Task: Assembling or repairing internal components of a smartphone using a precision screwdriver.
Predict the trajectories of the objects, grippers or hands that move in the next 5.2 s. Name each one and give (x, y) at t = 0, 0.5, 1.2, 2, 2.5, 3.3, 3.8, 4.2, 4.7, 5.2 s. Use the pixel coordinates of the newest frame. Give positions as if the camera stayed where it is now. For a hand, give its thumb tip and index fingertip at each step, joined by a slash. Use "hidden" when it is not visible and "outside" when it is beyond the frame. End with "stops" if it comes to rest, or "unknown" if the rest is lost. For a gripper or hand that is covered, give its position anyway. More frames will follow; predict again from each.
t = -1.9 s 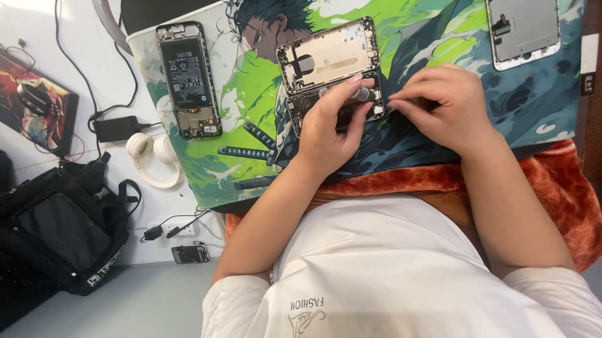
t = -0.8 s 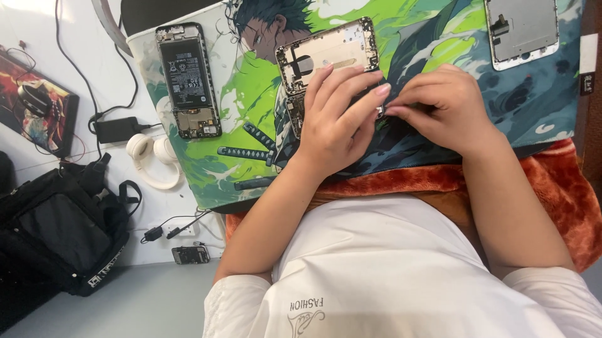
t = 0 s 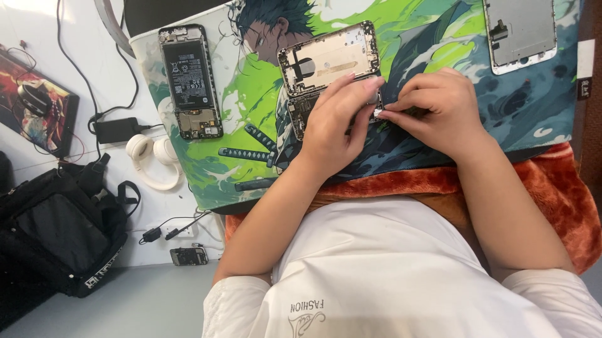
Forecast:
gray precision screwdriver: (373, 95) (371, 95) (368, 96) (371, 97) (373, 97) (371, 98) (372, 98) (372, 103) (360, 88) (370, 93)
left hand: (375, 104)/(377, 81) (378, 115)/(400, 95) (373, 103)/(368, 73) (379, 114)/(394, 94) (375, 105)/(375, 81) (374, 105)/(373, 78) (375, 104)/(375, 78) (381, 110)/(366, 82) (366, 96)/(353, 66) (371, 98)/(372, 76)
right hand: (382, 105)/(392, 110) (386, 106)/(395, 110) (383, 103)/(389, 109) (385, 107)/(393, 110) (384, 104)/(392, 111) (382, 105)/(390, 111) (382, 106)/(389, 111) (385, 104)/(391, 109) (387, 103)/(391, 107) (383, 117)/(394, 118)

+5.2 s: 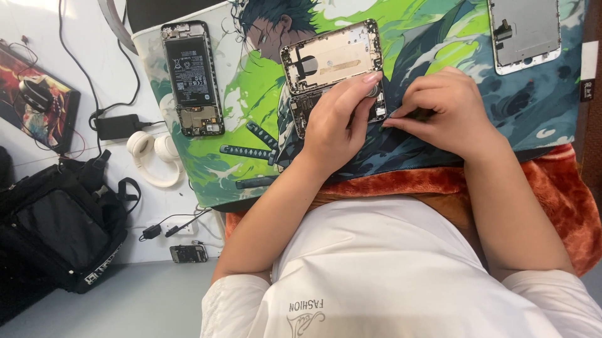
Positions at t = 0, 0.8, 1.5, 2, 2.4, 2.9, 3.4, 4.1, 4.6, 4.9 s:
left hand: (374, 96)/(376, 73) (368, 113)/(395, 94) (373, 92)/(374, 75) (374, 107)/(356, 91) (376, 91)/(367, 65) (380, 93)/(381, 71) (379, 94)/(382, 72) (366, 103)/(395, 82) (370, 89)/(368, 65) (372, 90)/(375, 68)
right hand: (386, 115)/(397, 116) (381, 118)/(401, 118) (388, 103)/(395, 102) (385, 103)/(393, 102) (389, 112)/(394, 116) (385, 114)/(397, 118) (385, 114)/(398, 118) (383, 118)/(403, 122) (386, 110)/(398, 108) (386, 107)/(396, 105)

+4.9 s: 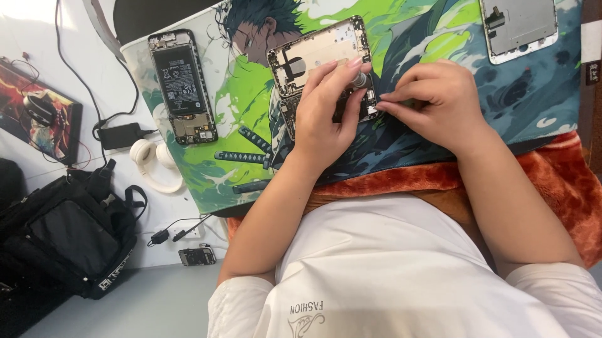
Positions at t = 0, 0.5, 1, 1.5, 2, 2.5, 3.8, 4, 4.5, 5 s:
gray precision screwdriver: (359, 81) (364, 84) hidden hidden hidden (361, 84) (368, 97) stops
left hand: (359, 88)/(358, 67) (362, 92)/(365, 73) (363, 97)/(377, 82) (359, 101)/(383, 83) (354, 105)/(377, 81) (363, 92)/(359, 72) (365, 104)/(368, 87) (366, 112)/(384, 95) (358, 124)/(380, 98) (366, 101)/(367, 83)
right hand: (376, 104)/(386, 102) (373, 105)/(390, 105) (372, 103)/(390, 105) (373, 103)/(393, 106) (372, 104)/(391, 106) (372, 105)/(390, 106) (374, 119)/(390, 115) stops

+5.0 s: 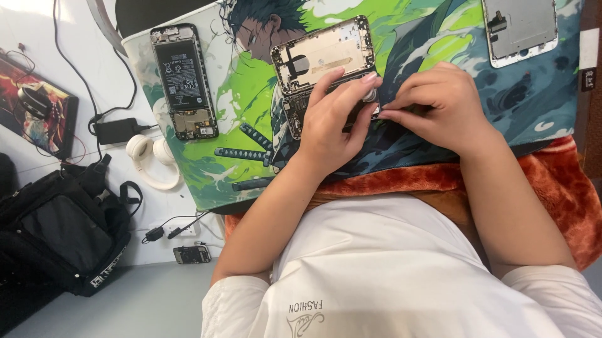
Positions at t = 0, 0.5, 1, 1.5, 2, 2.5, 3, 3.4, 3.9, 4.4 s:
gray precision screwdriver: (370, 95) (369, 100) (350, 93) (325, 86) (259, 99) (262, 92) (260, 69) (289, 59) (299, 58) (294, 62)
left hand: (370, 101)/(372, 82) (379, 107)/(365, 78) (359, 97)/(334, 74) (338, 97)/(310, 75) (276, 101)/(219, 92) (280, 96)/(226, 83) (277, 76)/(235, 58) (301, 70)/(272, 49) (311, 68)/(284, 42) (309, 71)/(275, 48)
right hand: (378, 115)/(392, 112) (382, 101)/(386, 104) (401, 77)/(401, 85) (405, 67)/(411, 75) (307, 61)/(311, 61) (314, 65)/(317, 62) (370, 8)/(367, 38) (371, 32)/(376, 45) (360, 46)/(363, 52) (328, 60)/(334, 62)

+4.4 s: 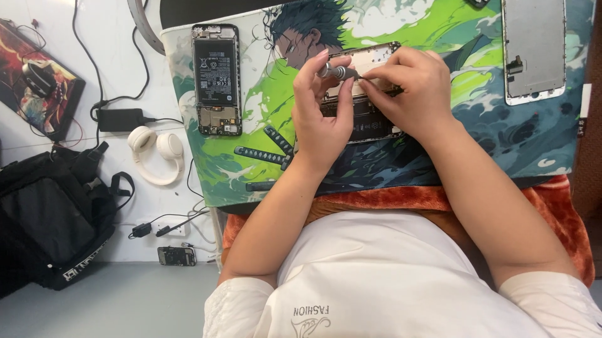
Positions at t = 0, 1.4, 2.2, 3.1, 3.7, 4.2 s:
gray precision screwdriver: (340, 72) (335, 76) (347, 81) (391, 106) (397, 105) hidden
left hand: (349, 83)/(327, 58) (348, 86)/(322, 62) (352, 85)/(335, 60) (393, 113)/(393, 98) (395, 113)/(400, 98) (406, 101)/(429, 106)
right hand: (361, 76)/(367, 80) (361, 81)/(362, 78) (364, 85)/(368, 88) (388, 139)/(409, 109) (388, 136)/(408, 109) (396, 124)/(415, 111)

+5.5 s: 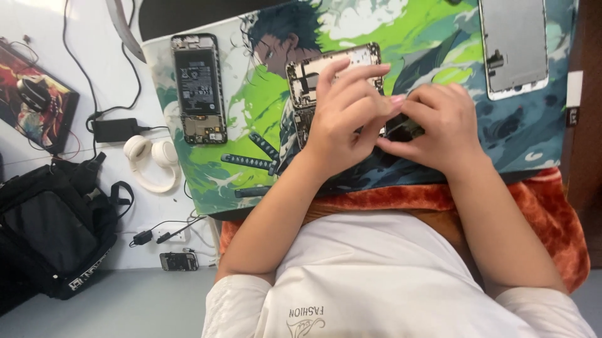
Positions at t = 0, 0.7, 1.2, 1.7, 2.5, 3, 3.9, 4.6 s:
gray precision screwdriver: hidden (310, 63) (327, 62) (362, 83) (360, 95) (359, 103) (354, 100) (370, 113)
left hand: (394, 104)/(388, 116) (326, 77)/(293, 46) (341, 79)/(313, 44) (375, 101)/(349, 60) (386, 114)/(402, 98) (368, 111)/(358, 82) (360, 109)/(354, 85) (380, 122)/(372, 98)
right hand: (377, 125)/(396, 113) (374, 136)/(388, 108) (384, 117)/(392, 104) (384, 105)/(389, 103) (386, 105)/(392, 113) (377, 131)/(390, 100) (372, 136)/(393, 111) (385, 115)/(386, 115)

